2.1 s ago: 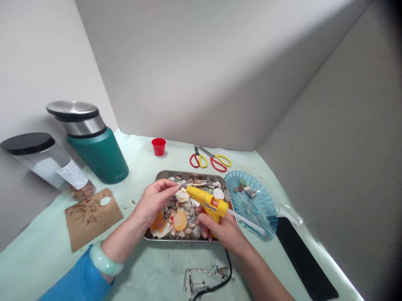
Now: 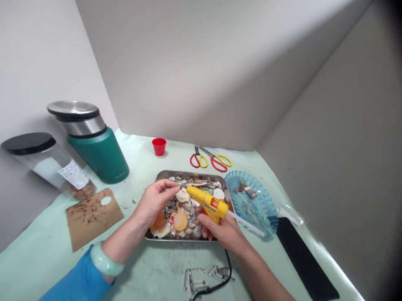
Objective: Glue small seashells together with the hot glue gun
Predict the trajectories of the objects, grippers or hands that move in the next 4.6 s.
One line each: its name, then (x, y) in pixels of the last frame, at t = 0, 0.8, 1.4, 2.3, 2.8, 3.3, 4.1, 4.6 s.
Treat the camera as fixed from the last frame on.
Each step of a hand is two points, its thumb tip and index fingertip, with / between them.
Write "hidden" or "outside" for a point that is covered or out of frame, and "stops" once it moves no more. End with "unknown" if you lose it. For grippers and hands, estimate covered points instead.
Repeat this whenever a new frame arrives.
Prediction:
right hand: (199, 214)/(196, 213) (199, 214)/(197, 213) (199, 213)/(197, 211) (198, 215)/(196, 212) (198, 216)/(196, 213) (198, 216)/(196, 214) (198, 216)/(196, 213) (205, 209)/(203, 205)

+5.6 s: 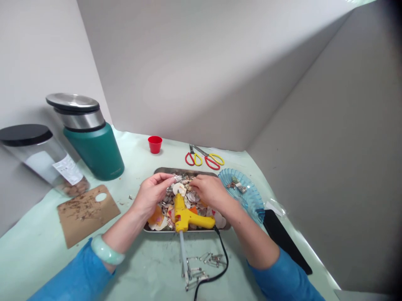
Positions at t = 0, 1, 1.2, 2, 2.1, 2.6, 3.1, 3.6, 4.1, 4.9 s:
small metal hair clip: (178, 178) (178, 178) (179, 177) (181, 178) (181, 178) (187, 183) (182, 183) (181, 174) (184, 179) (185, 178)
small cream and green seashell: hidden (192, 182) (192, 181) (194, 186) (194, 187) (189, 189) (183, 190) (185, 190) (182, 193) (194, 179)
left hand: (177, 179)/(173, 179) (177, 179)/(175, 180) (176, 179)/(175, 179) (178, 181)/(176, 181) (178, 181)/(176, 181) (184, 185)/(183, 184) (179, 183)/(177, 181) (178, 179)/(175, 178) (181, 184)/(179, 183) (181, 184)/(179, 182)
right hand: (193, 185)/(190, 188) (196, 180)/(193, 178) (195, 179)/(193, 176) (196, 175)/(191, 180) (196, 175)/(191, 182) (193, 177)/(187, 186) (182, 190)/(184, 186) (185, 193)/(184, 187) (186, 187)/(183, 194) (195, 184)/(191, 175)

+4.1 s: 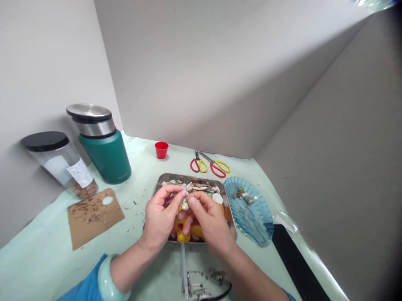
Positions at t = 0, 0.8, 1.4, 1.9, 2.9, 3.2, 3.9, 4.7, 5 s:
small metal hair clip: (188, 187) (188, 187) (189, 191) (191, 189) (192, 190) (193, 190) (194, 193) stops
small cream and green seashell: (185, 203) (198, 189) (195, 192) (196, 194) (197, 192) (197, 193) (196, 198) stops
left hand: (184, 193)/(182, 191) (184, 193)/(183, 191) (184, 196)/(186, 194) (183, 196)/(186, 194) (185, 200)/(191, 199) (185, 201)/(192, 199) (185, 207)/(191, 194) (188, 209)/(193, 200) (188, 208)/(192, 201)
right hand: (189, 197)/(186, 204) (199, 194)/(195, 184) (198, 197)/(198, 188) (195, 198)/(195, 191) (198, 197)/(196, 189) (199, 199)/(196, 189) (201, 205)/(197, 194) (201, 208)/(200, 197) (201, 206)/(199, 191)

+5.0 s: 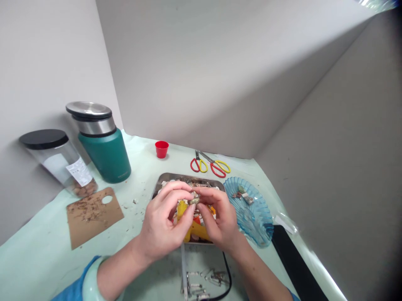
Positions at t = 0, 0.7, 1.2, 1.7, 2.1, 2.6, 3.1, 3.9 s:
small metal hair clip: (194, 197) (194, 195) (193, 195) (194, 195) (194, 194) (191, 192) stops
left hand: (189, 209)/(193, 202) (189, 204)/(191, 195) (190, 204)/(193, 198) (188, 204)/(193, 202) (189, 201)/(193, 199) (183, 195)/(189, 190) (184, 193)/(189, 195) (182, 195)/(185, 197)
right hand: (201, 207)/(200, 192) (200, 202)/(201, 188) (199, 202)/(202, 189) (201, 204)/(200, 190) (198, 202)/(198, 190) (202, 193)/(199, 195) (199, 196)/(194, 199) (193, 202)/(197, 193)

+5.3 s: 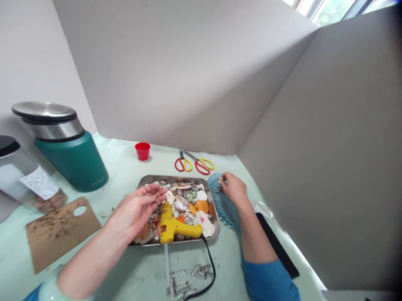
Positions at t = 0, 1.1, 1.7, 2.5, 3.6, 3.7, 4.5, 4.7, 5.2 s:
yellow hot glue gun: (170, 227) (166, 226) (204, 191) (216, 196) (220, 198) (220, 198) (218, 197) (216, 195) (200, 183)
left hand: (157, 199)/(158, 187) (149, 190)/(151, 179) (153, 185)/(152, 179) (158, 198)/(164, 199) (155, 213)/(158, 211) (164, 214)/(166, 217) (175, 203)/(173, 206) (179, 204)/(175, 202) (176, 193)/(177, 196)
right hand: (224, 181)/(223, 180) (182, 234)/(180, 221) (204, 205)/(197, 199) (204, 207)/(200, 201) (205, 206)/(201, 200) (205, 206)/(201, 199) (204, 206)/(199, 200) (200, 204)/(198, 197) (183, 193)/(185, 186)

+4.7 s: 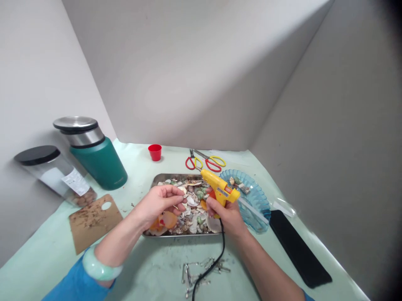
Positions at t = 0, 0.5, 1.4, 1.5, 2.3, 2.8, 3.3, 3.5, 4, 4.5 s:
yellow hot glue gun: (221, 188) (207, 178) (207, 179) (207, 180) (204, 183) (213, 186) stops
small metal hair clip: (185, 196) (185, 189) (187, 192) (186, 193) (184, 196) (185, 205) (188, 200) (189, 198) (190, 199) (181, 191)
left hand: (187, 198)/(184, 197) (183, 187)/(184, 191) (186, 193)/(184, 193) (186, 193)/(183, 192) (182, 197)/(182, 199) (181, 215)/(181, 216) (188, 201)/(188, 207) (188, 199)/(189, 206) (188, 198)/(185, 210) (182, 191)/(182, 200)
right hand: (207, 198)/(207, 192) (190, 187)/(192, 181) (191, 190)/(192, 184) (190, 191)/(191, 185) (189, 192)/(191, 186) (199, 194)/(200, 189) (199, 195)/(200, 191) (196, 199)/(197, 193) (196, 200)/(195, 196) (197, 198)/(197, 193)

